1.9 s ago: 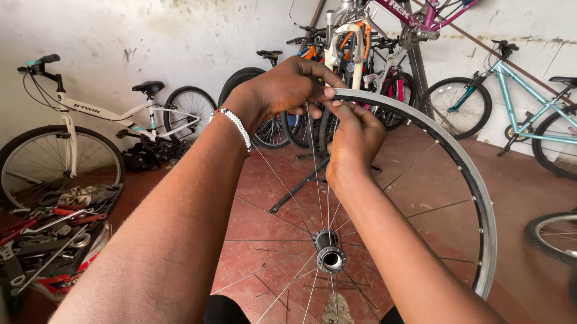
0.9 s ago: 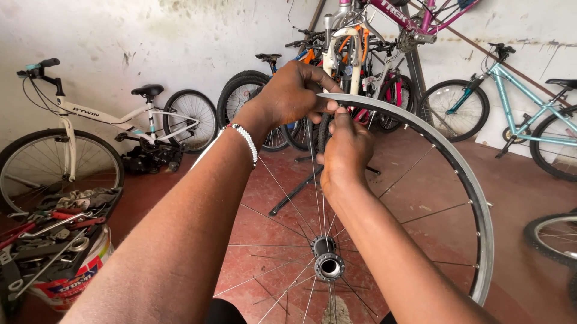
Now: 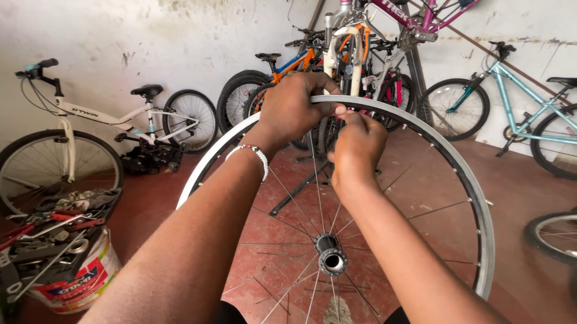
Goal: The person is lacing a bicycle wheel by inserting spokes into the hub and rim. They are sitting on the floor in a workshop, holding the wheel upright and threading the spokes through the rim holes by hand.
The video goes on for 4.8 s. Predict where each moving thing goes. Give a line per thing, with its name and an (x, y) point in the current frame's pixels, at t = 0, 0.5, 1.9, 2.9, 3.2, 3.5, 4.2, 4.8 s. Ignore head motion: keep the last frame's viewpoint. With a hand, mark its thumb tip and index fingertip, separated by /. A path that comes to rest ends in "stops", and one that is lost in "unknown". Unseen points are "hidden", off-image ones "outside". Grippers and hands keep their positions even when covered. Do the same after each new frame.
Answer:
silver-rimmed bicycle wheel without tire: (331, 252) (327, 250) (328, 256) (320, 252) (320, 250) (317, 247) (324, 248) (323, 247)
left hand: (337, 112)/(337, 98) (341, 106)/(307, 89) (343, 109)/(314, 71) (330, 113)/(307, 102) (330, 113)/(310, 99) (316, 128)/(309, 93) (324, 230)/(327, 244) (331, 263)/(326, 246)
right hand: (350, 118)/(341, 114) (326, 79)/(335, 88) (353, 104)/(343, 101) (363, 209)/(358, 211) (339, 230)/(337, 255) (316, 248)/(325, 258) (332, 240)/(335, 253) (333, 236)/(329, 247)

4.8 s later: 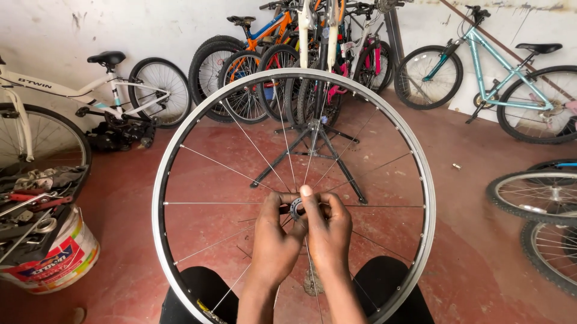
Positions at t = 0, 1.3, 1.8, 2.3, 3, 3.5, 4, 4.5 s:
thin dark wheel spoke: hidden hidden hidden hidden hidden hidden (265, 183) (288, 163)
left hand: (305, 220)/(300, 204) (311, 222)/(298, 206) (310, 212)/(303, 190) (297, 213)/(308, 204) (297, 214)/(312, 200) (300, 212)/(313, 195) (241, 179)/(238, 156) (284, 152)/(290, 129)
right hand: (306, 194)/(303, 205) (306, 188)/(305, 201) (309, 192)/(308, 197) (309, 189)/(304, 202) (302, 212)/(293, 210) (301, 208)/(304, 211) (299, 207)/(307, 206) (296, 207)/(303, 207)

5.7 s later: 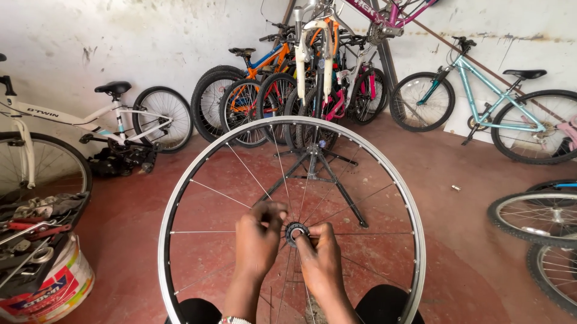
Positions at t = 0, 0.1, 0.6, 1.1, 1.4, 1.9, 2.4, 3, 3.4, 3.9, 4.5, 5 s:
left hand: (281, 217)/(285, 211) (286, 228)/(292, 226) (287, 238)/(295, 228) (300, 231)/(300, 231) (302, 232)/(302, 229) (311, 257)/(316, 236) (306, 252)/(307, 231) (309, 246)/(309, 227) (301, 242)/(308, 224) (296, 248)/(296, 230) (309, 251)/(302, 223) (293, 255)/(301, 221)
right hand: (297, 234)/(303, 236) (298, 235)/(304, 235) (309, 238)/(304, 230) (316, 257)/(316, 237) (312, 250)/(307, 245) (319, 235)/(310, 238) (318, 236)/(317, 227) (304, 235)/(304, 228) (300, 239)/(297, 228) (286, 246)/(280, 227) (317, 222)/(313, 210) (311, 256)/(309, 244)

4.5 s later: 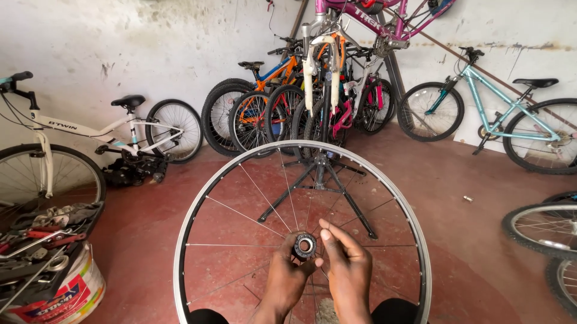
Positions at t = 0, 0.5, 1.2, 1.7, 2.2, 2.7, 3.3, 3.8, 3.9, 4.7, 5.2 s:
silver-rimmed bicycle wheel without tire: (304, 245) (305, 245) (307, 246) (305, 245) (306, 246) (305, 247) (302, 243) (312, 230) (312, 229) (299, 231) (314, 228)
left hand: (319, 264)/(311, 236) (302, 268)/(310, 233) (303, 266)/(312, 236) (320, 255)/(307, 235) (316, 239)/(311, 239) (311, 253)/(310, 235) (307, 253)/(299, 231) (318, 236)/(303, 220) (320, 235)/(304, 222) (314, 241)/(307, 241) (312, 236)/(308, 230)
right hand: (326, 236)/(322, 223) (321, 270)/(318, 257) (320, 272)/(317, 256) (326, 265)/(317, 253) (317, 264)/(318, 251) (301, 246)/(301, 234) (323, 244)/(319, 228) (332, 223)/(333, 210) (330, 234)/(328, 227) (326, 244)/(316, 230) (325, 243)/(313, 226)

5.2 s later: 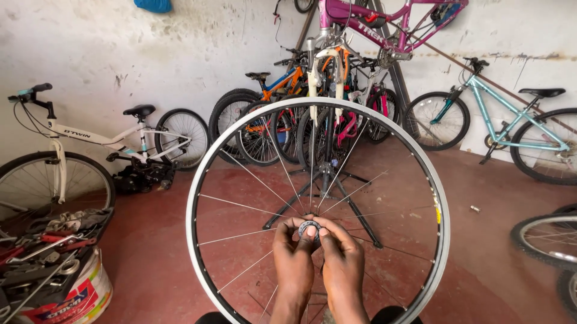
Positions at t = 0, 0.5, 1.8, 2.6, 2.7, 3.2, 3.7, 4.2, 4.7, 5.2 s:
silver-rimmed bicycle wheel without tire: (313, 223) (312, 236) (307, 235) (309, 236) (310, 235) (309, 239) stops
left hand: (311, 231)/(307, 225) (313, 239)/(308, 234) (307, 244)/(314, 232) (316, 241)/(315, 224) (309, 243)/(318, 225) (312, 252)/(320, 239) (315, 240)/(321, 233) (313, 246)/(320, 232) (310, 241)/(319, 233) (307, 241)/(317, 230)
right hand: (324, 238)/(312, 221) (326, 241)/(317, 232) (318, 244)/(315, 240) (291, 267)/(290, 255) (288, 268)/(287, 256) (296, 266)/(306, 246) (304, 270)/(298, 252) (318, 253)/(315, 234) (321, 228)/(322, 215) (321, 235)/(323, 222)

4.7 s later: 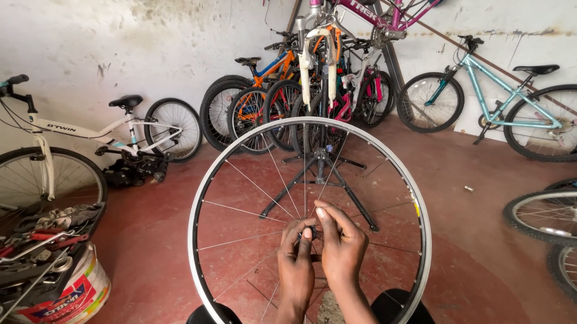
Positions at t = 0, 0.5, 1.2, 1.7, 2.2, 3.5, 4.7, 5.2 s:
left hand: (309, 230)/(318, 222) (306, 231)/(315, 219) (308, 237)/(316, 218) (306, 235)/(315, 217) (305, 236)/(315, 218) (314, 239)/(306, 221) stops
right hand: (320, 217)/(320, 204) (319, 223)/(321, 210) (311, 233)/(311, 228) (310, 233)/(311, 229) (299, 247)/(306, 227) (318, 212)/(315, 200) (326, 235)/(323, 239) (323, 235)/(329, 244)

